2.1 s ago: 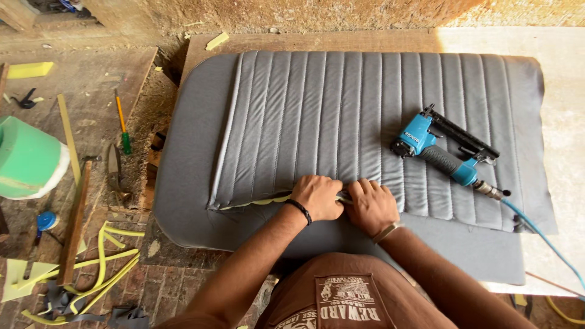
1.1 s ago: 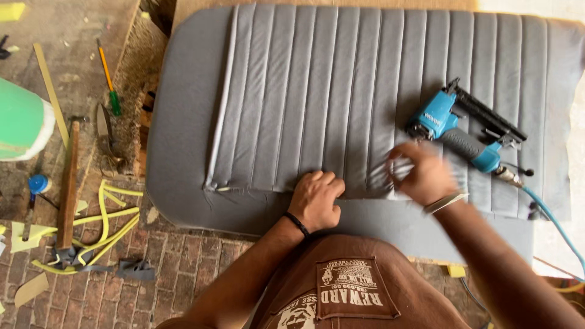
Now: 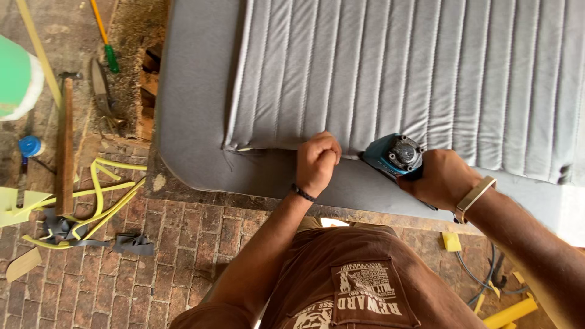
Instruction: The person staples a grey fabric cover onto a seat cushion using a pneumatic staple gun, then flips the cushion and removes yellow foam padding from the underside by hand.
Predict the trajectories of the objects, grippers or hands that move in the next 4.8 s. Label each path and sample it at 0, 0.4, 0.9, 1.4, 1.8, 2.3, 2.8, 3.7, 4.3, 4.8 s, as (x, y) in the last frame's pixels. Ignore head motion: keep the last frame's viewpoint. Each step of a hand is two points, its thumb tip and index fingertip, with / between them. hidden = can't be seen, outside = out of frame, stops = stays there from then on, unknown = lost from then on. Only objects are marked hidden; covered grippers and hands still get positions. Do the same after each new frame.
blue pneumatic staple gun: (402, 164) (403, 167) (389, 154) (355, 142) (319, 136) (279, 133) (519, 176) (505, 99) stops
left hand: (332, 151)/(336, 157) (304, 136)/(306, 135) (304, 151)/(310, 146) (281, 148)/(297, 142) (246, 152)/(246, 146) (247, 158)/(235, 147) (366, 145)/(355, 102) (441, 147)/(440, 140) (473, 170)/(485, 137) (439, 192)/(470, 155)
right hand: (401, 183)/(421, 185) (400, 184)/(422, 191) (389, 170)/(406, 172) (356, 165)/(379, 166) (324, 156)/(348, 152) (285, 153)/(308, 146) (490, 187)/(509, 190) (467, 148)/(440, 167) (447, 161)/(433, 184) (481, 127)/(525, 88)

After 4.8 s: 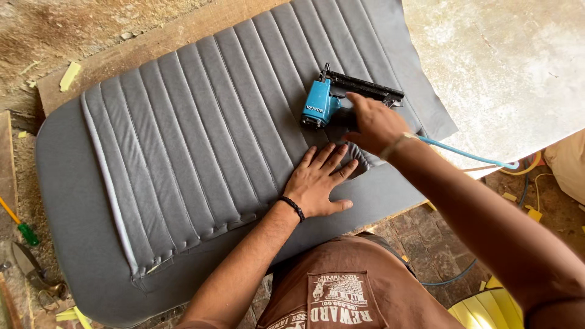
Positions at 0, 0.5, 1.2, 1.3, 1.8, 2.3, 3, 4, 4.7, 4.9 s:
blue pneumatic staple gun: (343, 104) (444, 148) (408, 165) (394, 170) (357, 176) (321, 187) (319, 183) (466, 113) (452, 133) (452, 133)
seat cushion with grey ribbed cover: (238, 151) (238, 151) (238, 151) (238, 151) (238, 151) (238, 151) (238, 151) (238, 151) (238, 151) (259, 138)
left hand: (349, 203)/(353, 159) (350, 203)/(360, 166) (349, 187)/(349, 140) (342, 180)/(332, 131) (303, 153)/(298, 117) (225, 175)/(236, 147) (217, 172)/(232, 145) (300, 165)/(277, 140) (311, 172)/(279, 157) (327, 190)/(296, 173)
right hand: (344, 135)/(352, 92) (430, 171)/(436, 168) (396, 189)/(404, 190) (389, 192)/(396, 192) (359, 200)/(368, 199) (326, 211)/(340, 208) (319, 207)/(337, 201) (452, 133)/(456, 121) (428, 92)/(430, 85) (393, 59)/(399, 55)

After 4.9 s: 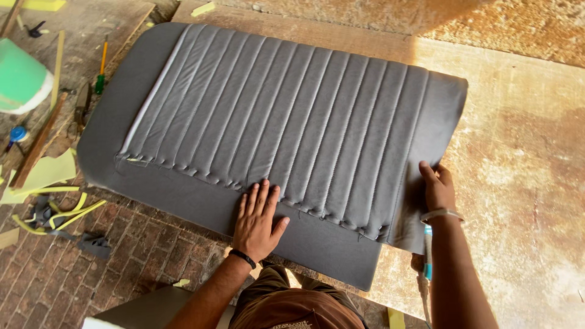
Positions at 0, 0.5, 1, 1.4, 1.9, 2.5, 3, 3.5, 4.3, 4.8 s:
blue pneumatic staple gun: (427, 249) (427, 249) (427, 249) (427, 249) (427, 249) (445, 264) (458, 255) stops
seat cushion with grey ribbed cover: (274, 142) (268, 143) (275, 156) (254, 169) (254, 168) (256, 189) (255, 193) (213, 209) (167, 284) (167, 284)
yellow foam padding sheet: hidden hidden hidden hidden (314, 314) (314, 314) (314, 314) outside outside outside
left hand: (287, 217)/(275, 186) (263, 225)/(268, 207) (215, 214)/(229, 203) (183, 196)/(195, 190) (195, 208)/(193, 188) (288, 310)/(280, 262) (250, 282)/(260, 272) (134, 298)/(134, 283) outside outside
right hand: (425, 165)/(439, 166) (414, 165)/(416, 180) (389, 231)/(391, 233) (332, 274)/(341, 289) (349, 285)/(353, 289) (444, 275)/(449, 262) (403, 242)/(405, 242) outside/(300, 328) outside outside

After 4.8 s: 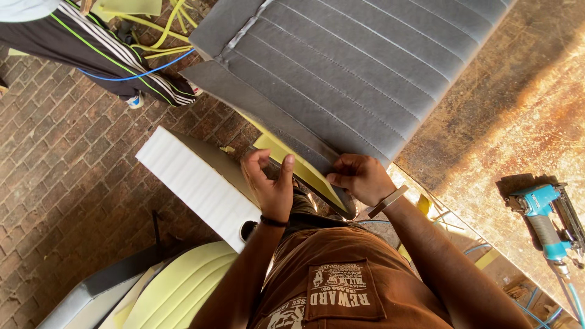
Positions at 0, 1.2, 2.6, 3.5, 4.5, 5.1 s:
yellow foam padding sheet: (302, 169) (293, 162) (275, 139) (271, 131) (274, 126) (268, 123)
left hand: (291, 154)/(268, 150) (301, 136)/(299, 160) (262, 95)/(252, 102) (258, 88)/(254, 100) (244, 64)/(244, 81) (223, 59)/(231, 79)
right hand: (329, 179)/(333, 175) (297, 159)/(311, 142) (260, 97)/(270, 95) (250, 79)/(260, 83) (262, 77)/(261, 81) (228, 58)/(238, 64)

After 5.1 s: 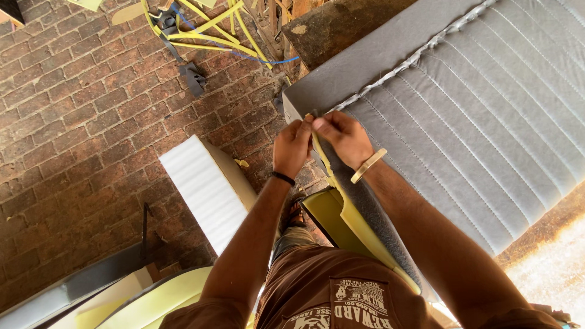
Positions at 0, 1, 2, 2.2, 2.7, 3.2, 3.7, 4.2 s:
yellow foam padding sheet: (349, 210) (347, 212) (347, 208) (341, 209) (339, 212) (341, 209) (339, 201) (339, 199)
left hand: (309, 119)/(309, 139) (306, 130)/(311, 139) (294, 156)/(292, 142) (318, 154)/(315, 152) (320, 148)/(317, 149) (330, 148)/(320, 135) (300, 134)/(304, 135) (313, 133)/(306, 136)
right hand: (319, 124)/(323, 129) (339, 128)/(335, 131) (340, 115)/(331, 122) (334, 122)/(325, 131) (327, 143)/(327, 149) (330, 144)/(328, 145) stops

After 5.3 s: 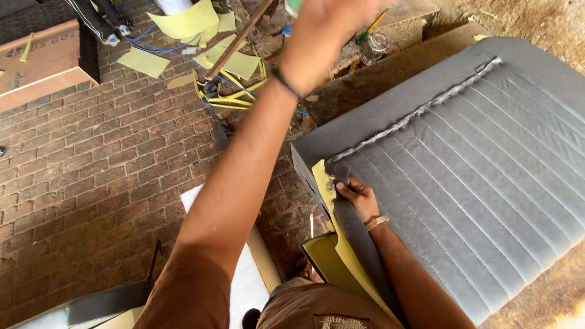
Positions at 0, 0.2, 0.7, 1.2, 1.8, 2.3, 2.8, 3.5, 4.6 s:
left hand: (358, 64)/(370, 33) (333, 164)/(330, 155) (325, 183)/(321, 187) (312, 185)/(316, 183) (312, 180)/(309, 179) (323, 177)/(319, 176) (332, 210)/(319, 194) (342, 230)/(335, 227) (371, 286)/(363, 282)
right hand: (339, 185)/(335, 186) (339, 187)/(336, 187) (327, 176)/(327, 181) (337, 178)/(335, 179) (332, 182)/(330, 177) (330, 178)/(327, 179) (335, 186)/(336, 192) (375, 233)/(382, 237) (392, 299)/(400, 302)

